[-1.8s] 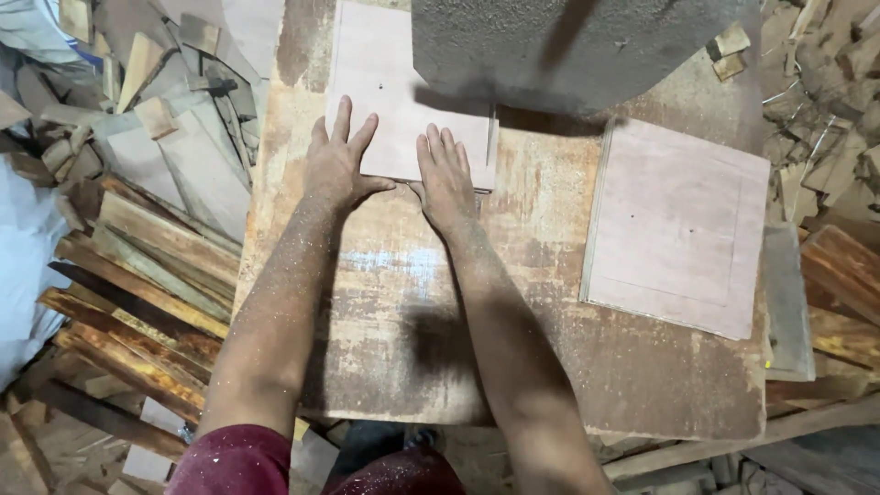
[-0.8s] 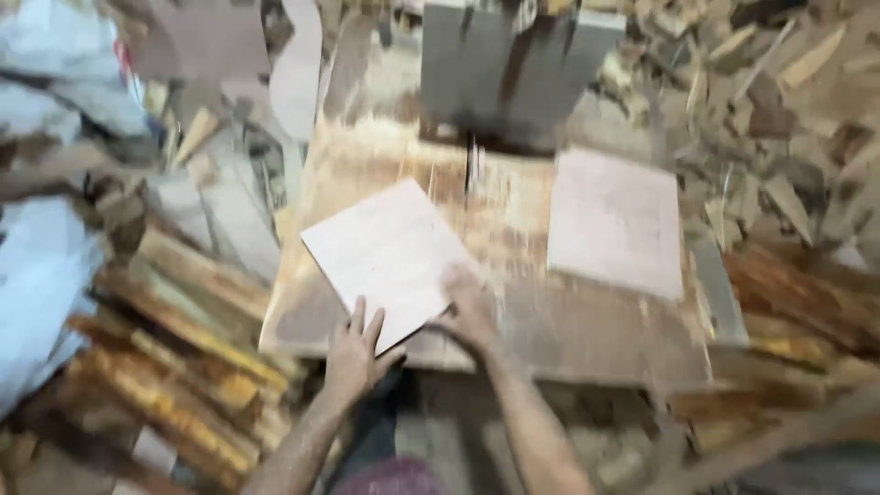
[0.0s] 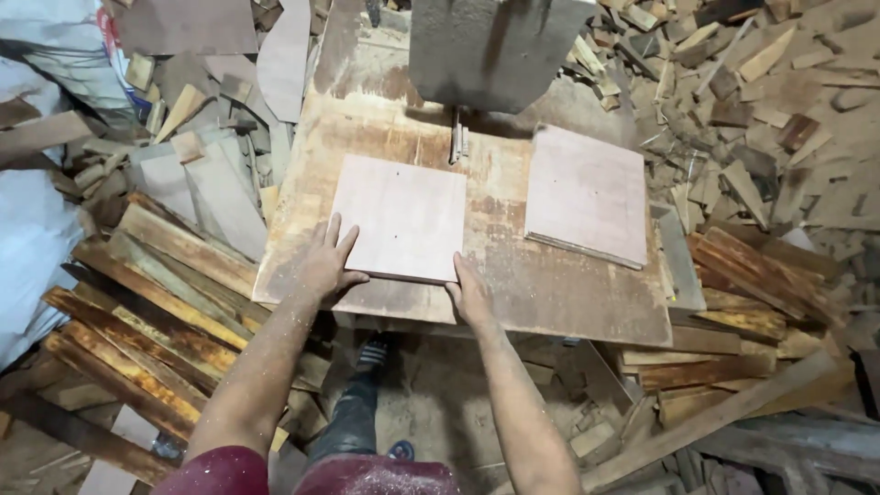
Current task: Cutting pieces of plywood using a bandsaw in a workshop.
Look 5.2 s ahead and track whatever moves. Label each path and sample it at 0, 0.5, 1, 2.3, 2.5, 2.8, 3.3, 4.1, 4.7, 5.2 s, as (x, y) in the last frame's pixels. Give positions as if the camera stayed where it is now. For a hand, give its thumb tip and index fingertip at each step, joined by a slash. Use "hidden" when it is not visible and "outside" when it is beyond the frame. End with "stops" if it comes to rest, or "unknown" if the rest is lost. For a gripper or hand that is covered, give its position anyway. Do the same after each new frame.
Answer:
smaller stack of square plywood sheets: (399, 219) (400, 198) (399, 193) (399, 181) (401, 177) (401, 172) (402, 159) (401, 138) (397, 124) (399, 109)
left hand: (367, 280)/(356, 227) (369, 261)/(357, 207) (368, 256)/(357, 202) (371, 243)/(358, 190) (372, 240)/(360, 186) (374, 232)/(361, 179) (375, 218)/(361, 166) (374, 199)/(361, 146) (373, 182)/(360, 130) (375, 168)/(360, 115)
right hand: (446, 286)/(457, 254) (451, 263)/(458, 233) (450, 258)/(457, 227) (451, 244)/(458, 214) (451, 241)/(458, 211) (451, 233)/(459, 204) (450, 217)/(459, 189) (448, 200)/(456, 170) (446, 184)/(455, 155) (452, 174)/(459, 146)

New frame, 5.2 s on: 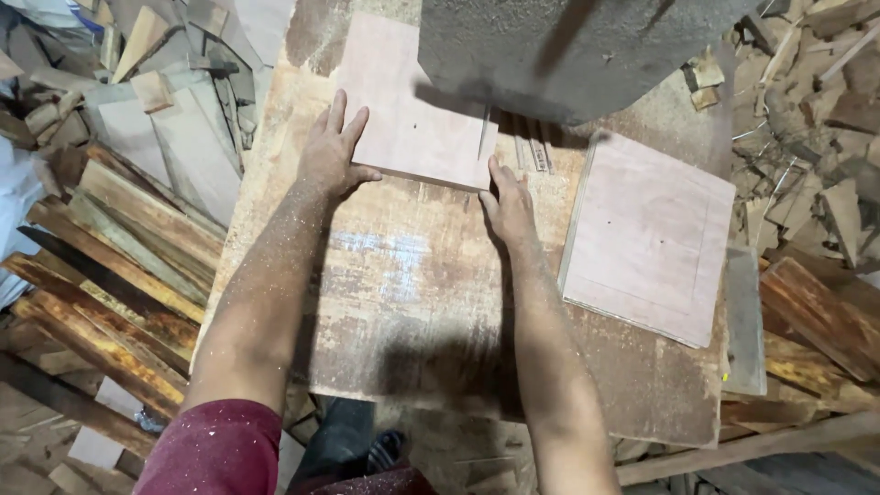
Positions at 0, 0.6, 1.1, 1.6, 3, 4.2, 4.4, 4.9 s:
smaller stack of square plywood sheets: (417, 104) (415, 93) (414, 85) (395, 164) (413, 235) (415, 211) (417, 208) (417, 200)
left hand: (381, 185)/(364, 111) (383, 170)/(369, 95) (398, 96)/(380, 51) (365, 104)/(352, 75) (385, 309)/(374, 236) (389, 290)/(378, 218) (390, 286)/(379, 213) (392, 277)/(380, 205)
right hand: (481, 196)/(494, 159) (487, 180)/(498, 144) (523, 335)/(533, 310) unknown

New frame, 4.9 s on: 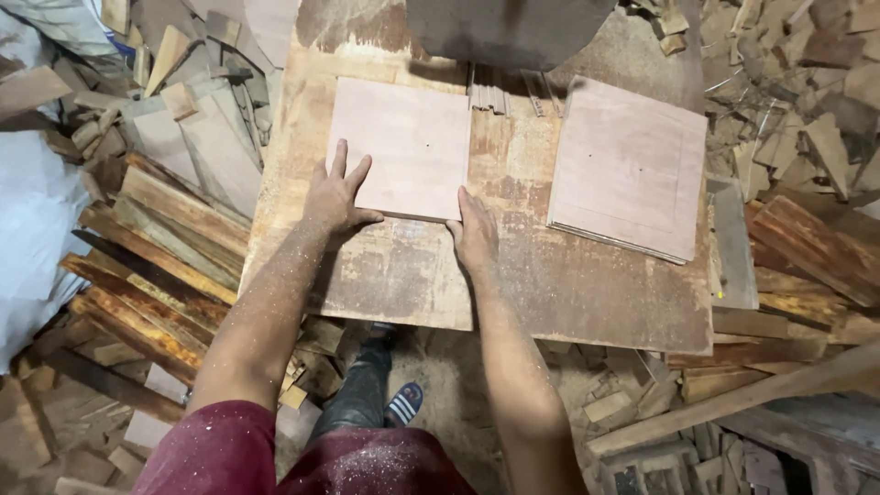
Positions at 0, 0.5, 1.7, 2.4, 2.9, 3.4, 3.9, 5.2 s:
smaller stack of square plywood sheets: (400, 148) (401, 143) (405, 122) (404, 111) (405, 99) (405, 85) (401, 69) (419, 413)
left hand: (384, 223)/(368, 157) (384, 216)/(369, 150) (391, 202)/(372, 137) (390, 187)/(370, 118) (390, 174)/(371, 105) (391, 161)/(372, 91) (393, 146)/(373, 75) (412, 449)/(411, 435)
right hand: (448, 220)/(465, 187) (449, 215)/(466, 182) (403, 198)/(411, 161) (401, 181)/(410, 142) (401, 170)/(411, 130) (402, 154)/(413, 115) (405, 137)/(415, 97) unknown

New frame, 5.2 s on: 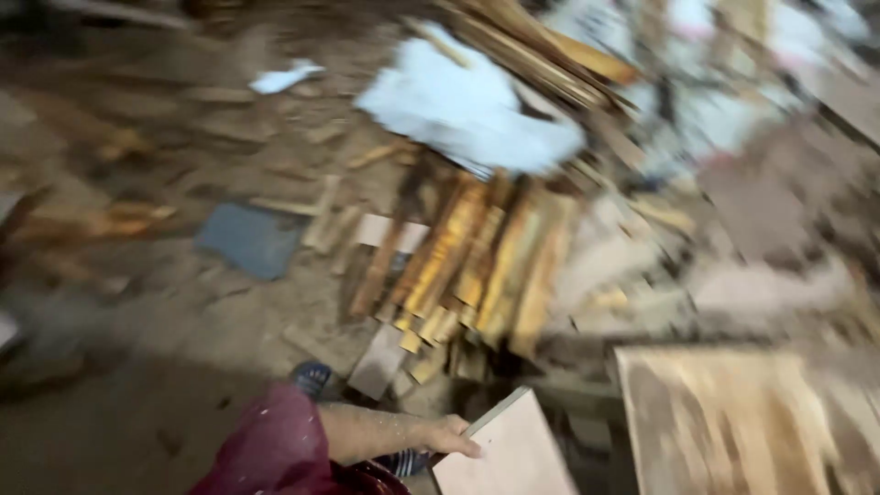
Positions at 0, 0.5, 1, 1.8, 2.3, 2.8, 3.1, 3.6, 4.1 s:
smaller stack of square plywood sheets: (506, 451) (341, 199) hidden hidden hidden hidden hidden hidden hidden
larger stack of square plywood sheets: hidden hidden hidden outside outside outside (654, 476) (672, 425) (693, 427)
left hand: (478, 454)/(474, 445) (331, 222)/(332, 212) (461, 450)/(461, 449) outside outside/(601, 482) (521, 485)/(581, 453) (536, 419)/(594, 387) (557, 386)/(623, 362) (573, 382)/(639, 360)

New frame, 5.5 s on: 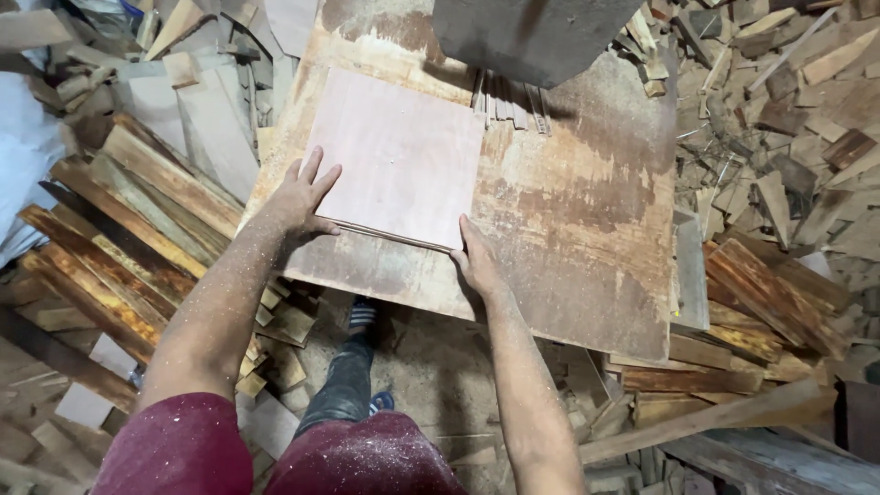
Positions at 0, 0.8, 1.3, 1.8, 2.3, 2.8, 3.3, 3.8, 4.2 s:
larger stack of square plywood sheets: (396, 158) (402, 142) (404, 127) (403, 109) (403, 95) (403, 82) (408, 66) (411, 54) (412, 47)
left hand: (336, 238)/(339, 166) (345, 218)/(347, 149) (347, 206)/(349, 136) (350, 185)/(352, 117) (351, 171)/(353, 99) (356, 157)/(356, 87) (359, 145)/(359, 72) (362, 131)/(363, 59) (365, 117)/(365, 47)
right hand: (454, 254)/(466, 216) (458, 235)/(470, 198) (459, 221)/(472, 183) (461, 205)/(473, 167) (462, 192)/(475, 153) (465, 178)/(478, 140) (467, 161)/(481, 124) (471, 152)/(482, 115) (472, 143)/(482, 108)

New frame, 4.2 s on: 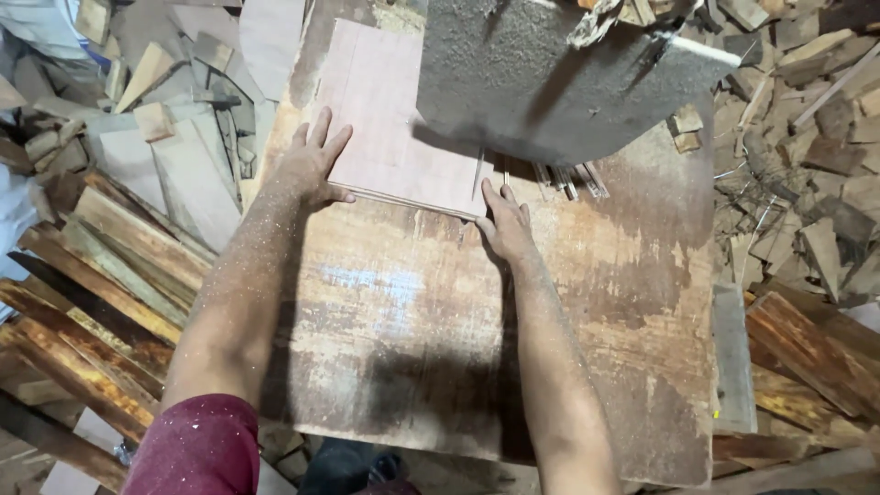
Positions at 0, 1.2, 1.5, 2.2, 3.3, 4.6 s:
larger stack of square plywood sheets: (403, 121) (414, 123) (381, 252) (409, 288) (411, 256) (416, 203)
left hand: (351, 207)/(348, 127) (400, 55)/(390, 27) (326, 216)/(308, 190) (366, 380)/(362, 310) (370, 351)/(364, 278) (380, 296)/(374, 223)

